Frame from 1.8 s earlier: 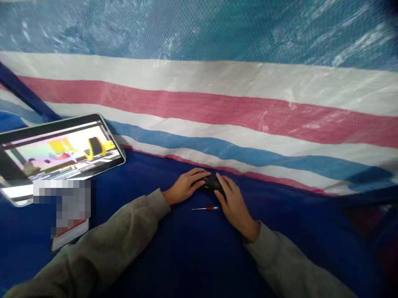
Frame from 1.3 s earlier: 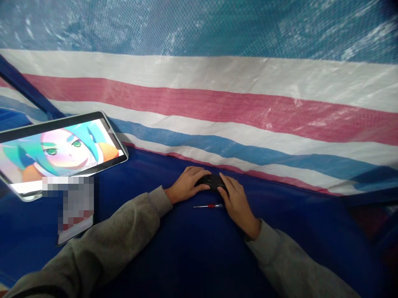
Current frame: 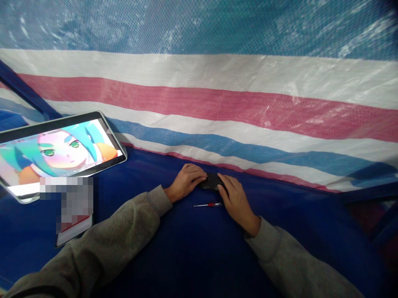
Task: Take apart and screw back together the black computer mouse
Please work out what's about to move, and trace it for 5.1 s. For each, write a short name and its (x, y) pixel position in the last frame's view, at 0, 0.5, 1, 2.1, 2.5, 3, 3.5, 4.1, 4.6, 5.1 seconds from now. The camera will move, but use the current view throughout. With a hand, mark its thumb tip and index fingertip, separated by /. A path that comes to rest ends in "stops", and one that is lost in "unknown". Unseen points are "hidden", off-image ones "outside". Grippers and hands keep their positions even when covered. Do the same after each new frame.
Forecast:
black mouse base: (211, 182) (211, 182) (212, 182) (212, 184) (213, 180) (213, 184) (212, 179) (214, 177) (215, 176) (217, 176)
small red-collared screwdriver: (210, 204) (210, 204) (210, 204) (210, 204) (210, 204) (210, 204) (211, 204) (230, 162) (233, 165) (227, 169)
left hand: (206, 178)/(208, 177) (206, 178)/(208, 176) (206, 181)/(210, 179) (210, 192)/(214, 179) (208, 182)/(211, 175) (210, 190)/(215, 176) (209, 187)/(214, 173) (207, 183)/(215, 172) (207, 184)/(216, 173) (208, 186)/(216, 176)
right hand: (220, 186)/(217, 175) (219, 186)/(217, 175) (220, 187)/(216, 175) (219, 186)/(217, 175) (219, 190)/(221, 171) (222, 184)/(220, 173) (230, 206)/(225, 202) (231, 154)/(230, 159) (234, 161)/(232, 163) (227, 161)/(221, 160)

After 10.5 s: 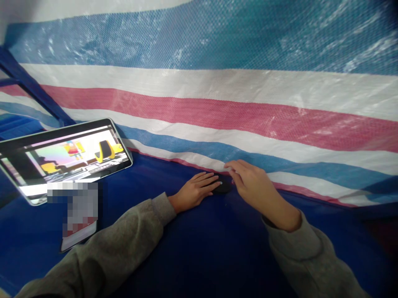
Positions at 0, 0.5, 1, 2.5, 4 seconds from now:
small red-collared screwdriver: (232, 178) (231, 178) (233, 179) (236, 176) (215, 220)
right hand: (233, 170)/(225, 167) (234, 174)/(227, 175) (234, 172)/(228, 172) (240, 170)/(231, 167) (222, 195)/(222, 178)

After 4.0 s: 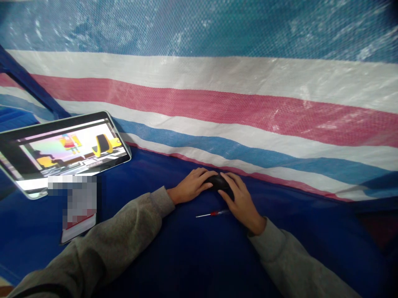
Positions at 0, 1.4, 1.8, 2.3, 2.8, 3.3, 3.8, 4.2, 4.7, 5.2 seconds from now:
black mouse base: (218, 184) (215, 194) (215, 193) (214, 195) (214, 195) (217, 199) (215, 196) stops
black mouse top shell: (220, 183) (216, 186) (216, 186) (218, 180) (219, 177) (219, 177) (217, 173) stops
small green and brown circuit board: hidden hidden hidden hidden (214, 192) (214, 192) (219, 186) (221, 183) (221, 184) (218, 184)
left hand: (213, 185)/(217, 175) (213, 198)/(218, 176) (213, 198)/(218, 175) (210, 185)/(215, 172) (207, 174)/(209, 167) (210, 194)/(216, 189) (211, 188)/(218, 183) (212, 186)/(220, 175) (209, 185)/(221, 177) (207, 184)/(219, 179)
right hand: (221, 190)/(221, 173) (218, 195)/(218, 178) (218, 195)/(219, 178) (223, 188)/(222, 172) (228, 185)/(229, 171) (230, 185)/(227, 174) (222, 193)/(221, 178) (226, 188)/(227, 176) (225, 190)/(225, 178) (224, 191)/(223, 180)

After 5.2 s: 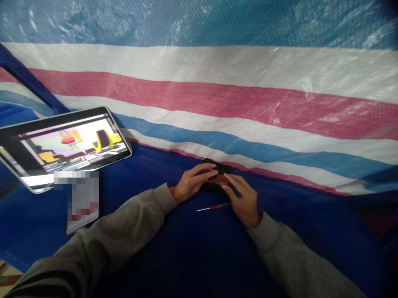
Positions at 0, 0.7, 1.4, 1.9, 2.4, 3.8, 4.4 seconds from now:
left hand: (207, 178)/(219, 173) (213, 186)/(218, 170) (213, 183)/(215, 167) stops
right hand: (224, 185)/(223, 174) (230, 182)/(226, 188) (226, 183)/(228, 171) (225, 184)/(229, 170) (226, 184)/(226, 177) stops

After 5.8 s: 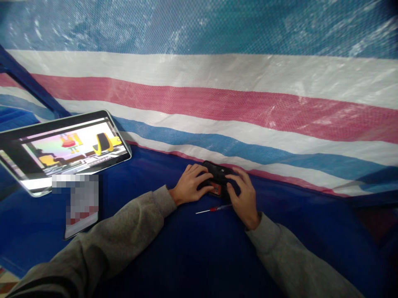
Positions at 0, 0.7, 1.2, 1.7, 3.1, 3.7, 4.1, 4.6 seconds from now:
black mouse base: (218, 195) (218, 195) (218, 195) (218, 195) (214, 190) (214, 190) (215, 179) (216, 179)
black mouse top shell: (218, 172) (218, 172) (223, 177) (219, 178) (216, 183) (216, 182) (218, 180) hidden
left hand: (212, 187)/(212, 177) (205, 174)/(209, 168) (208, 179)/(210, 162) (213, 189)/(212, 166) (213, 193)/(216, 169) (213, 194)/(217, 170) (212, 183)/(212, 166) (213, 186)/(218, 173)
right hand: (231, 183)/(226, 177) (231, 180)/(226, 176) (234, 183)/(235, 179) (225, 188)/(230, 170) (218, 191)/(216, 176) (218, 191)/(214, 177) (225, 186)/(221, 172) (227, 185)/(226, 187)

